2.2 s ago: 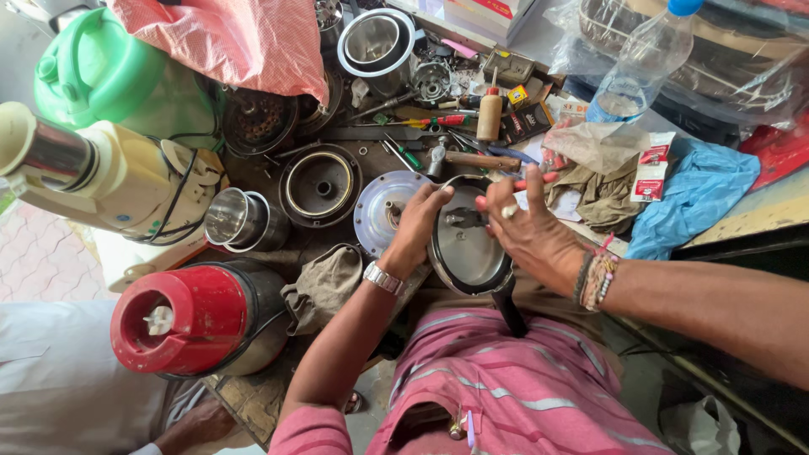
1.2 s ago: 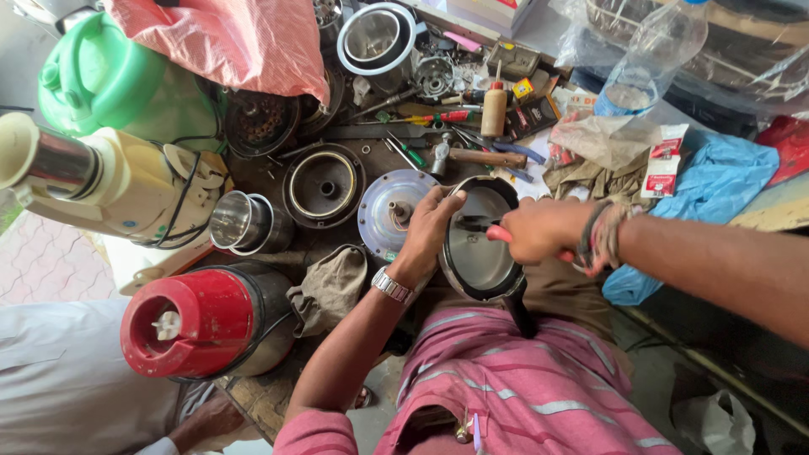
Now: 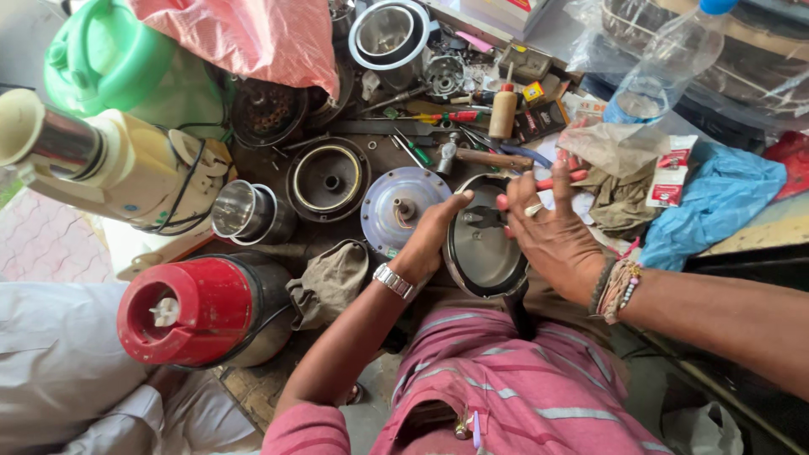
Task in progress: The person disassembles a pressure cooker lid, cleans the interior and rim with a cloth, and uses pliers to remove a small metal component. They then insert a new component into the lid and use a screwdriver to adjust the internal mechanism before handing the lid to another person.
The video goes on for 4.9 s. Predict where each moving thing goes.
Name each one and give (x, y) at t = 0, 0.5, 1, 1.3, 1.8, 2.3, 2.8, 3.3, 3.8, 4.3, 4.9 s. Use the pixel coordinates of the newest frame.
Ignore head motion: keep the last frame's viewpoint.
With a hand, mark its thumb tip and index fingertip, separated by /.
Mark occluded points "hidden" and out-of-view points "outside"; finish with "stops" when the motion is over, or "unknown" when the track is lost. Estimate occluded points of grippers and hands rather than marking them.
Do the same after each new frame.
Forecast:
pressure cooker lid with black handle: (485, 239) (489, 236) (495, 242) (495, 242) (492, 242) (526, 254) (544, 251) (597, 279) (609, 280) (594, 275) (509, 288)
red-handled pliers: (508, 209) (518, 204) (529, 218) (531, 221) (527, 219) (589, 236) (608, 231) (620, 238) (631, 244) (642, 250) (559, 270)
red, green and yellow screwdriver: (440, 118) (440, 118) (440, 118) (440, 118) (440, 118) (461, 106) (446, 138) (421, 191) (443, 204) (429, 213) (387, 251)
left hand: (467, 195)/(483, 207) (474, 202)/(481, 212) (474, 209)/(479, 218) (470, 212)/(477, 221) (473, 209)/(476, 219) (465, 111)/(468, 105) (436, 68)/(437, 55) (368, 179)/(356, 163) (393, 192)/(382, 174) (377, 200)/(374, 192) (319, 228)/(328, 233)
right hand: (526, 229)/(521, 191) (519, 229)/(515, 188) (536, 241)/(538, 212) (529, 253)/(535, 235) (527, 248)/(537, 227) (591, 263)/(576, 236) (596, 264)/(592, 235) (621, 301)/(625, 260) (630, 310)/(633, 264) (634, 294)/(625, 261) (578, 300)/(563, 277)

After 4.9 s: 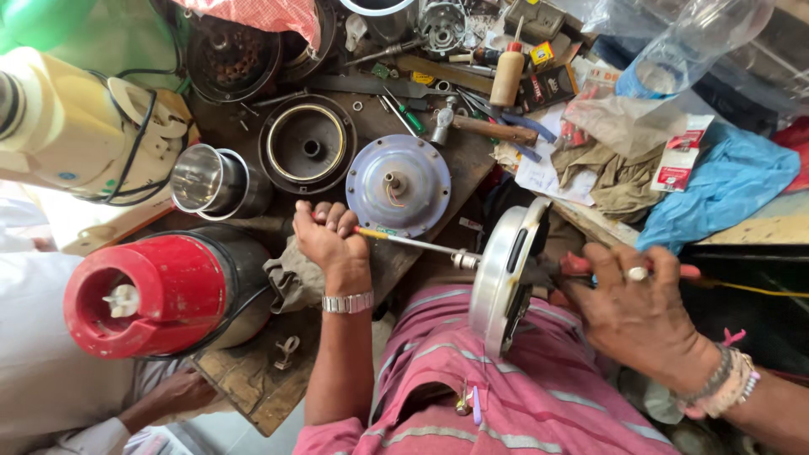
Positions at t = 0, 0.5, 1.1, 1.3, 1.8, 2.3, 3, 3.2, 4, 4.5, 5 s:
pressure cooker lid with black handle: (509, 279) (522, 276) (518, 281) (518, 280) (502, 293) (512, 293) (433, 239) (414, 232) (469, 146) outside outside
red-handled pliers: (575, 273) (571, 291) (568, 321) (567, 320) (556, 321) (556, 316) (605, 181) (587, 180) (593, 178) stops
red, green and yellow screwdriver: (377, 235) (373, 243) (376, 246) (375, 246) (350, 236) hidden hidden hidden hidden hidden hidden
left hand: (298, 203)/(308, 209) (298, 209)/(309, 218) (301, 208)/(313, 226) (302, 208)/(314, 224) (234, 176)/(256, 177) (456, 312)/(446, 217) (350, 220)/(367, 190) (335, 217)/(350, 185) (406, 252)/(406, 251) (466, 331)/(458, 314) (441, 332)/(446, 318)
right hand: (582, 295)/(569, 271) (574, 318)/(571, 296) (594, 371)/(551, 323) (595, 369)/(548, 316) (588, 369)/(539, 321) (575, 367)/(532, 298) (582, 201)/(596, 188) (582, 203)/(597, 187) (512, 242)/(504, 259) (263, 347)/(272, 301) (211, 378)/(224, 317)

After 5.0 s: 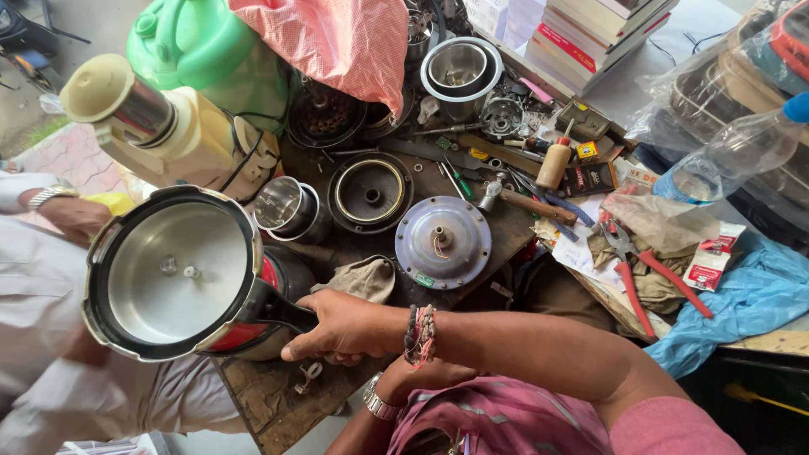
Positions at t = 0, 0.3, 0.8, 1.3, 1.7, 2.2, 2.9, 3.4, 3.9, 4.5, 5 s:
pressure cooker lid with black handle: (174, 273) (170, 274) (125, 412) stops
red, green and yellow screwdriver: hidden hidden hidden (523, 273) (509, 176) (485, 166) stops
beige cleaning cloth: (360, 279) (360, 279) (360, 279) (360, 279) (356, 295) (359, 285) (379, 238) (371, 268) (372, 278) (395, 266) (385, 275)
small white wrapper scrap: (501, 289) (501, 289) (501, 289) (501, 289) (501, 289) (501, 289) (501, 289) (501, 289) (552, 310) (644, 346) hidden
left hand: (479, 376)/(483, 364) (475, 377)/(479, 362) (448, 351)/(447, 332) (561, 394)/(595, 356) (394, 305)/(382, 262) (365, 278)/(370, 252) (374, 236)/(364, 237) (363, 259)/(343, 259) (369, 272)/(351, 270) (392, 266)/(375, 257) (381, 273)/(364, 265)
right hand: (288, 356)/(295, 312) (284, 358)/(294, 311) (320, 385)/(291, 311) (550, 305)/(523, 302) (530, 206)/(529, 180) (507, 288)/(504, 272) (463, 335)/(453, 321) (540, 288)/(535, 278) (508, 310)/(507, 306) (659, 351)/(667, 347) (601, 417)/(601, 409)

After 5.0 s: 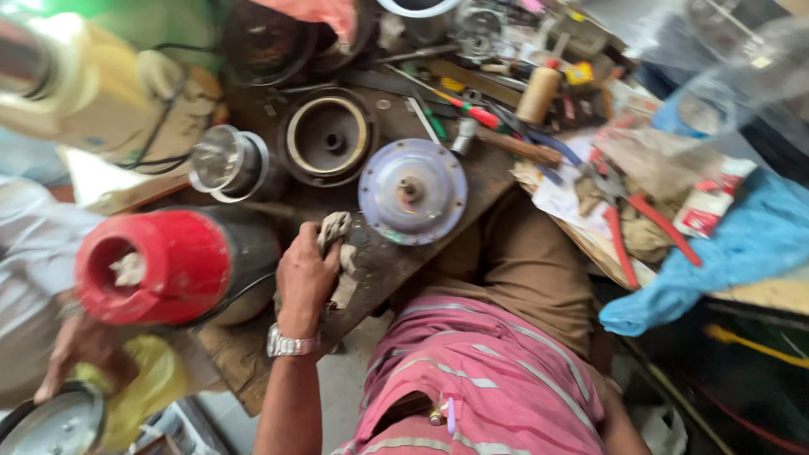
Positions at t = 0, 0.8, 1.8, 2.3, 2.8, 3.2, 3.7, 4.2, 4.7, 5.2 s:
red-handled pliers: (622, 205) (622, 205) (622, 205) (622, 205) (622, 205) (622, 205) (622, 214) (613, 202) (685, 267) (559, 250)
beige cleaning cloth: (336, 250) (405, 292) (380, 316) (403, 324) (331, 307) (316, 256) stops
round lavender fan motor housing: (412, 191) (412, 191) (412, 209) (409, 193) (399, 197) (406, 200) (417, 191) (405, 192) (415, 196) (409, 190)
left hand: (339, 239)/(319, 230) (412, 303)/(424, 268) (388, 242)/(362, 212) (384, 244)/(375, 226) (319, 259)/(315, 237) (381, 234)/(361, 210) (414, 201)/(405, 187) (400, 209)/(398, 191) (401, 218)/(402, 199) (392, 207)/(393, 194)
right hand: (567, 363)/(568, 355) (490, 331)/(490, 284) (418, 325)/(388, 297) (449, 327)/(420, 307) (390, 353)/(362, 308) (435, 312)/(414, 293) (619, 257)/(644, 226) (650, 231)/(672, 231) (730, 309)/(719, 310) (549, 262)/(540, 242)

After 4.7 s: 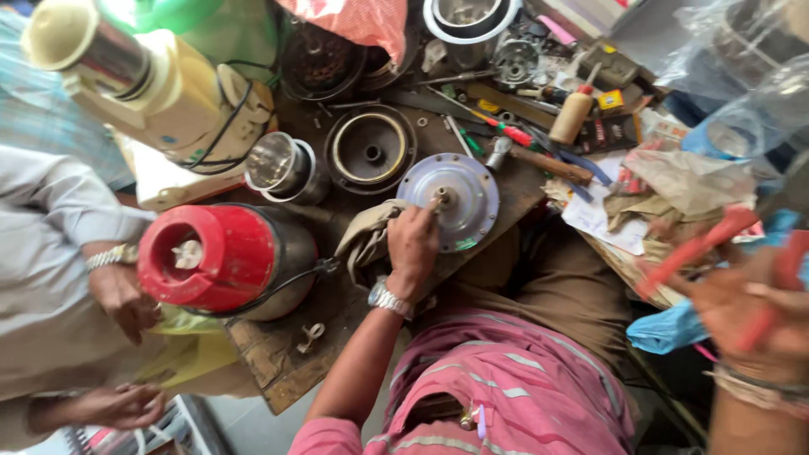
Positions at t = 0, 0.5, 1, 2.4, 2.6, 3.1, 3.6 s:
red-handled pliers: (720, 259) (588, 254) (491, 254) (460, 211) (458, 222) (553, 291) (625, 315)
left hand: (435, 220)/(436, 201) (427, 208)/(429, 195) (437, 213)/(433, 211) (432, 216)/(428, 209) (426, 218)/(423, 213) (376, 237)/(372, 243) (530, 264)/(529, 256)
right hand: (768, 298)/(757, 302) (580, 263)/(571, 246) (504, 286)/(496, 269) (462, 228)/(486, 228) (455, 227)/(474, 251) (551, 303)/(546, 314) (600, 335)/(592, 337)

